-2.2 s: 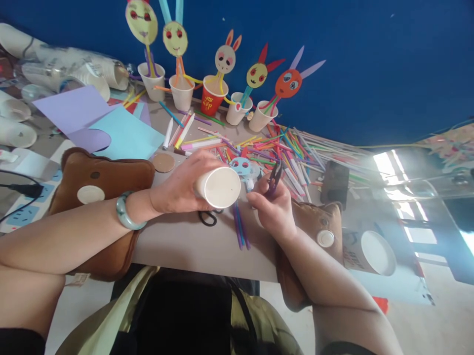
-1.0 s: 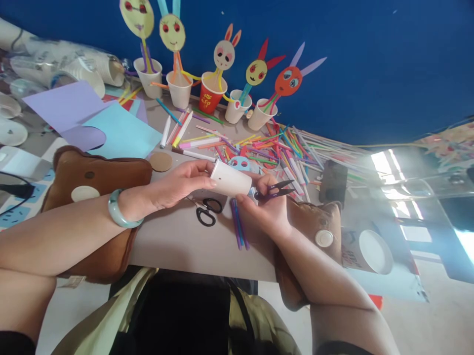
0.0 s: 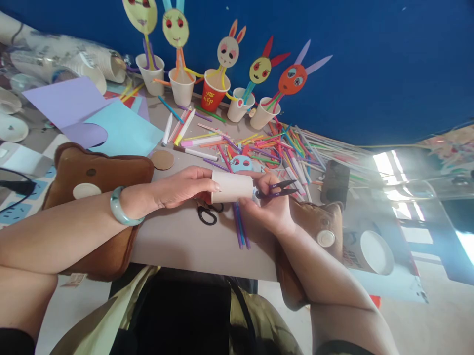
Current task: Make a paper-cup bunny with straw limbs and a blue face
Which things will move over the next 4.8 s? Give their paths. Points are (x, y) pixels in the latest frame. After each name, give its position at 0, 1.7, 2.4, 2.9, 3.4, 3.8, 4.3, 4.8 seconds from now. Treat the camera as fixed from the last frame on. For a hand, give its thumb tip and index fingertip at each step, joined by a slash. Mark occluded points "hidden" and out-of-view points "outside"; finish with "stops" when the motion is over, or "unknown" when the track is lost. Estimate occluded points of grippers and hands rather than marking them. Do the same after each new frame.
white paper cup: (232, 187) (222, 157) (219, 153) (221, 146) stops
small dark thread snips: (278, 189) hidden (260, 177) (232, 177) (229, 172) stops
left hand: (223, 188)/(224, 191) (215, 165)/(212, 164) (212, 164)/(215, 164) (215, 162)/(217, 160) (215, 163)/(217, 164) stops

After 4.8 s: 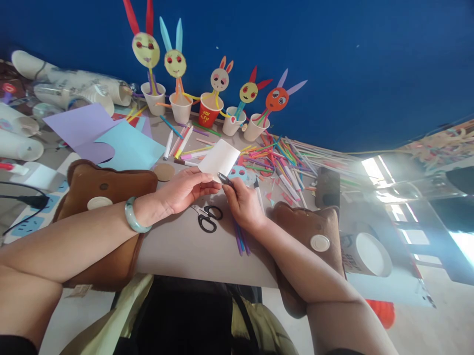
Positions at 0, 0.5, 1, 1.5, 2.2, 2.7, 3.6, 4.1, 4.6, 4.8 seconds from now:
white paper cup: (220, 160) (221, 158) (222, 160) (223, 157) (226, 180) (226, 174) (211, 183) (212, 187) (211, 191) (211, 194)
small dark thread snips: (227, 181) (228, 183) (229, 183) (234, 183) (250, 175) (247, 174) (232, 193) (231, 193) (231, 196) (233, 198)
left hand: (216, 175)/(215, 175) (216, 177)/(219, 174) (216, 177)/(218, 176) (216, 174)/(218, 173) (218, 180)/(215, 189) (220, 182)/(218, 184) (214, 177)/(209, 182) (216, 185)/(209, 187) (217, 187)/(210, 191) (218, 187)/(212, 192)
right hand: (224, 185)/(230, 193) (225, 187)/(229, 194) (226, 186)/(232, 195) (229, 187)/(232, 188) (230, 177)/(230, 180) (234, 175)/(237, 187) (226, 193)/(232, 196) (225, 195)/(233, 197) (225, 197)/(235, 205) (225, 198)/(237, 207)

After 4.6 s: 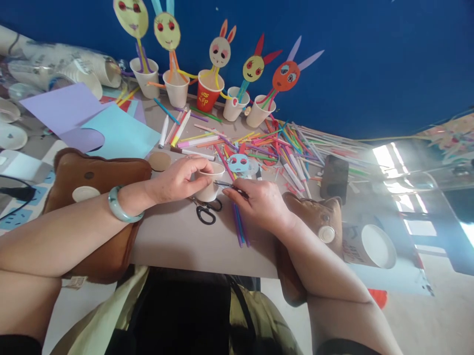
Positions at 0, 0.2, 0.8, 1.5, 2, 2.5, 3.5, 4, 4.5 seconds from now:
white paper cup: (209, 181) (209, 185) (214, 185) (215, 182) (216, 181) (218, 177) (218, 179) (221, 181) (222, 182)
small dark thread snips: (231, 186) (233, 188) (237, 186) (235, 184) (236, 184) (243, 182) (234, 184) stops
left hand: (215, 178)/(208, 182) (216, 178)/(210, 182) (216, 174)/(211, 178) (218, 171)/(211, 176) (217, 173)/(211, 177) (218, 167)/(212, 169) (220, 171)/(213, 176) stops
right hand: (225, 188)/(235, 196) (225, 189)/(237, 199) (227, 186)/(240, 199) (224, 185)/(235, 196) (225, 185)/(236, 197) (231, 186)/(238, 187) stops

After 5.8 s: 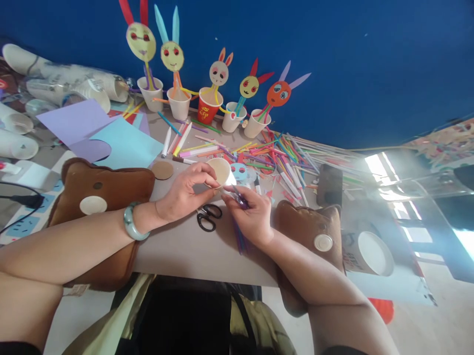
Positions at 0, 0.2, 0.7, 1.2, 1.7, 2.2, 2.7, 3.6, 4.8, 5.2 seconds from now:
white paper cup: (219, 177) (216, 177) (225, 173) (230, 178) (225, 164) (225, 166) (227, 171) (230, 177) (227, 162) (226, 164)
small dark thread snips: (238, 198) (242, 193) (249, 178) (260, 176) (237, 191) (231, 189) (232, 192) (234, 195) (236, 192) (234, 190)
left hand: (220, 190)/(219, 189) (218, 189)/(219, 190) (214, 177)/(214, 177) (217, 185)/(218, 187) (216, 175)/(213, 176) (217, 179)/(219, 178) (218, 184)/(221, 183) (220, 186)/(221, 189) (218, 178)/(218, 180) (217, 181)/(218, 182)
right hand: (227, 196)/(224, 189) (224, 194)/(222, 192) (226, 184)/(238, 184) (238, 184)/(240, 174) (231, 193)/(234, 186) (227, 192)/(233, 189) (229, 195)/(237, 193) (230, 198)/(241, 200) (227, 195)/(236, 194) (228, 194)/(235, 194)

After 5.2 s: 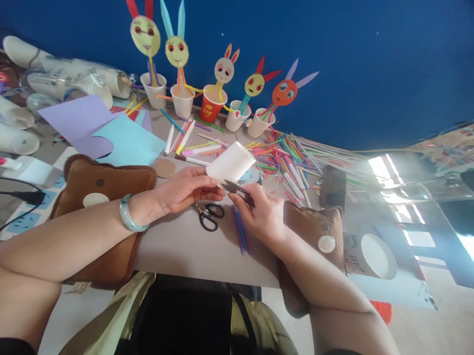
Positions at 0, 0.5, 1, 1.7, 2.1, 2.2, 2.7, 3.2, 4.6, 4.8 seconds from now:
white paper cup: (231, 164) (232, 166) (238, 163) (236, 180) (226, 193) (223, 193) (205, 163) (207, 168) stops
small dark thread snips: (238, 190) (240, 192) (246, 193) (269, 180) (251, 183) (251, 183) (241, 190) (241, 188) (246, 191) (246, 191)
left hand: (221, 181)/(222, 182) (223, 184)/(224, 185) (225, 182)/(223, 183) (229, 191)/(224, 194) (225, 205)/(232, 178) (225, 207)/(232, 178) (218, 179)/(214, 163) (222, 187)/(207, 154) (220, 184)/(213, 151) (220, 185)/(212, 149)
right hand: (231, 194)/(239, 194) (233, 194)/(241, 196) (236, 194)/(244, 196) (238, 186)/(259, 186) (229, 195)/(243, 189) (231, 192)/(245, 188) (236, 194)/(241, 192) (238, 191)/(243, 191) (241, 193)/(246, 195) (241, 192)/(247, 195)

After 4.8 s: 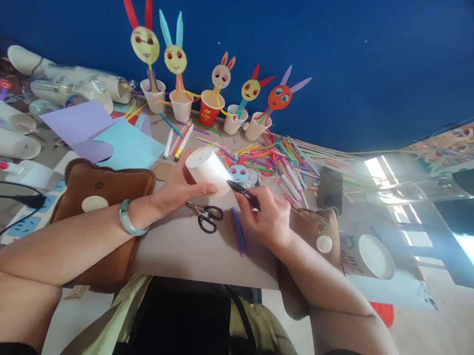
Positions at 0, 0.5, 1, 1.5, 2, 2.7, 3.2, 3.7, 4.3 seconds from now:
white paper cup: (208, 172) (207, 172) (209, 173) (210, 175) (212, 178) (212, 184) (215, 193) (216, 204) (215, 209)
small dark thread snips: (243, 192) (244, 191) (245, 194) (245, 197) (246, 199) (244, 204) (241, 209) (235, 218) (231, 223)
left hand: (218, 187)/(209, 152) (218, 189)/(207, 160) (217, 188)/(212, 155) (216, 187)/(218, 162) (213, 187)/(222, 164) (212, 188)/(226, 174) (215, 187)/(226, 197) (221, 194)/(224, 210) (221, 200)/(220, 220)
right hand: (239, 194)/(244, 196) (238, 194)/(246, 195) (239, 195)/(246, 196) (240, 199)/(244, 197) (241, 201)/(245, 201) (240, 208)/(246, 206) (238, 215)/(244, 209) (235, 222)/(239, 218) (233, 228)/(239, 225)

